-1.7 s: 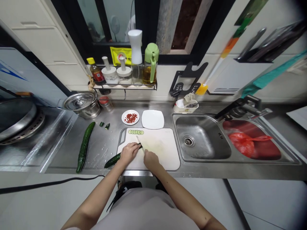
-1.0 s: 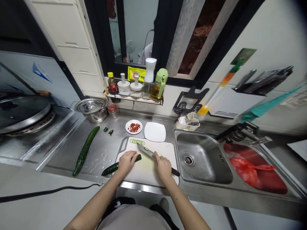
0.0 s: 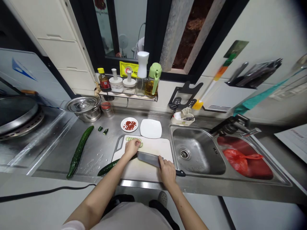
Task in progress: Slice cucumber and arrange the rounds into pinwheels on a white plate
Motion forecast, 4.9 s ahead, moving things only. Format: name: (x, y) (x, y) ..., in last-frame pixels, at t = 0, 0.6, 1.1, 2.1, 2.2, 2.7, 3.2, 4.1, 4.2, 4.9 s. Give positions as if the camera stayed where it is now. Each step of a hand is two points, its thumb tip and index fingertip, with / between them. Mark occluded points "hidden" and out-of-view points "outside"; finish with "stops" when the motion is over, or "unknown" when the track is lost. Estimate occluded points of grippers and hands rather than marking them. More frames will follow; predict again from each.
black-handled kitchen knife: (155, 161) (155, 160) (155, 159) (144, 157) (142, 157) (140, 158) stops
left hand: (139, 144)/(140, 144) (140, 139)/(141, 140) (140, 138)/(141, 140) (136, 157)/(137, 154) stops
right hand: (162, 165)/(159, 156) (162, 165)/(161, 156) (161, 164)/(160, 155) (147, 162)/(146, 162) (145, 162)/(144, 162) (143, 163)/(142, 162) (144, 166)/(143, 164) stops

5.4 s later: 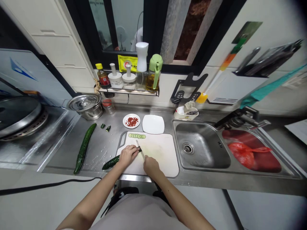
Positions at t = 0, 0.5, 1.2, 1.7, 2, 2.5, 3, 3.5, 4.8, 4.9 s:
black-handled kitchen knife: (143, 155) (143, 155) (146, 154) (154, 152) (155, 150) (158, 154) (161, 156) (163, 156) stops
shorter cucumber with a cut end: (119, 158) (120, 158) (119, 159) (120, 159) (120, 159) (120, 159) (120, 159) (120, 159) (109, 144) (110, 144)
thin cucumber round: hidden hidden hidden (146, 146) (147, 143) (148, 147) (145, 137) stops
left hand: (138, 151)/(140, 150) (138, 151)/(140, 150) (138, 151)/(140, 150) (135, 147)/(136, 149) (135, 141)/(137, 139) (146, 145)/(146, 144) (144, 136)/(144, 136) (144, 134)/(144, 134) (115, 140)/(112, 136) (115, 140)/(113, 135)
right hand: (147, 161)/(145, 160) (147, 160)/(145, 159) (152, 158)/(149, 157) (162, 155)/(158, 149) (162, 154)/(159, 147) (163, 157)/(160, 150) (167, 162)/(165, 154) (167, 162)/(167, 155) (165, 161)/(167, 155) (165, 161)/(167, 155)

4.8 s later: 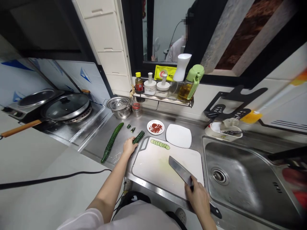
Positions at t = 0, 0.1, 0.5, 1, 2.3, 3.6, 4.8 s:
black-handled kitchen knife: (186, 176) (186, 177) (187, 177) (186, 178) (186, 175) (170, 176) (168, 175)
thin cucumber round: (168, 148) (168, 148) (168, 148) (168, 148) (160, 157) stops
left hand: (137, 143)/(136, 138) (137, 143)/(136, 138) (137, 143)/(136, 137) (140, 141)/(137, 135) (158, 155)/(159, 153) (154, 155)/(155, 153) (155, 155)/(155, 153)
right hand: (188, 183)/(191, 176) (188, 183)/(191, 176) (188, 183)/(191, 176) (188, 184)/(191, 177) (188, 182)/(190, 177) (173, 179)/(174, 182) (175, 182)/(171, 180)

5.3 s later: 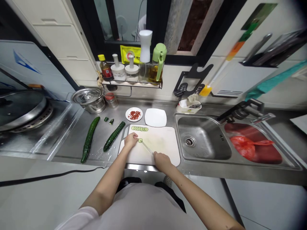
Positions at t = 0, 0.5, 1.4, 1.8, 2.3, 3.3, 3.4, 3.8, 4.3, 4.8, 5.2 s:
black-handled kitchen knife: (152, 153) (154, 155) (164, 151) (164, 149) (164, 149) (164, 149) (164, 149) (164, 149) (162, 150) (156, 152) (156, 153)
thin cucumber round: (146, 129) (146, 129) (146, 129) (146, 129) (146, 129) (147, 129) (147, 129) (147, 131) (143, 141) stops
thin cucumber round: (141, 141) (141, 141) (141, 140) (138, 136) (134, 132) stops
left hand: (137, 139)/(137, 137) (138, 139)/(137, 137) (139, 141)/(140, 138) (137, 136)/(137, 135) (132, 132)/(132, 131) (147, 129)/(147, 127) (147, 129)/(147, 127) (145, 131)/(146, 130) (140, 141)/(141, 139) (138, 141)/(139, 139) (138, 141)/(138, 139)
right hand: (158, 158)/(156, 156) (162, 163)/(159, 161) (166, 153)/(166, 154) (166, 152)/(166, 154) (166, 152)/(166, 154) (166, 152)/(166, 154) (166, 152)/(166, 154) (167, 152)/(166, 154) (164, 152)/(164, 154) (160, 156)/(160, 157) (159, 156)/(160, 158)

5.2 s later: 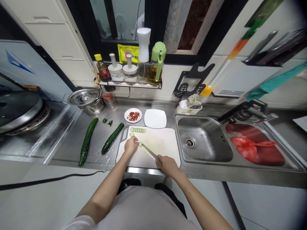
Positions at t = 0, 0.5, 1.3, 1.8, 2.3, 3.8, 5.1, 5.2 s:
black-handled kitchen knife: (155, 156) (154, 155) (153, 155) (152, 154) (153, 156) (163, 149) stops
thin cucumber round: (141, 144) (141, 144) (141, 144) (141, 144) (141, 144) (134, 138) hidden hidden
left hand: (137, 143)/(137, 141) (137, 143)/(137, 141) (137, 143)/(137, 141) (138, 142)/(137, 140) (137, 143)/(137, 141) (134, 138)/(134, 137) (142, 130)/(141, 128) (144, 131)/(143, 128)
right hand: (159, 159)/(159, 161) (159, 159)/(159, 160) (158, 158)/(157, 159) (159, 159)/(156, 158) (159, 160)/(158, 160) (165, 153)/(166, 154) stops

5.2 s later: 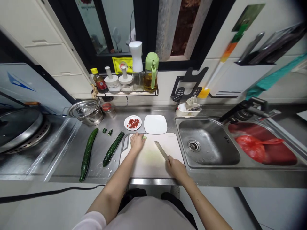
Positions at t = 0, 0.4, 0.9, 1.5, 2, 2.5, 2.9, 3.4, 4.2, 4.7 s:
black-handled kitchen knife: (165, 156) (165, 156) (165, 156) (160, 163) (158, 163) (157, 163) (157, 163) (156, 162) (157, 163) (166, 162)
thin cucumber round: (145, 137) (145, 138) (145, 152) stops
left hand: (144, 138)/(144, 136) (145, 138)/(145, 138) (143, 152)/(143, 151) (140, 151)/(139, 150) (140, 151)/(139, 149) (140, 151)/(139, 150) (140, 151)/(139, 150) (140, 151)/(139, 150) (140, 151)/(140, 149) (143, 153)/(143, 152)
right hand: (168, 160)/(168, 161) (169, 160)/(168, 160) (169, 160)/(168, 161) (164, 167)/(165, 167) (164, 167)/(164, 168) (164, 168)/(163, 168) (163, 168)/(162, 168) (163, 167)/(161, 166) (165, 169)/(163, 168) (169, 166)/(170, 167)

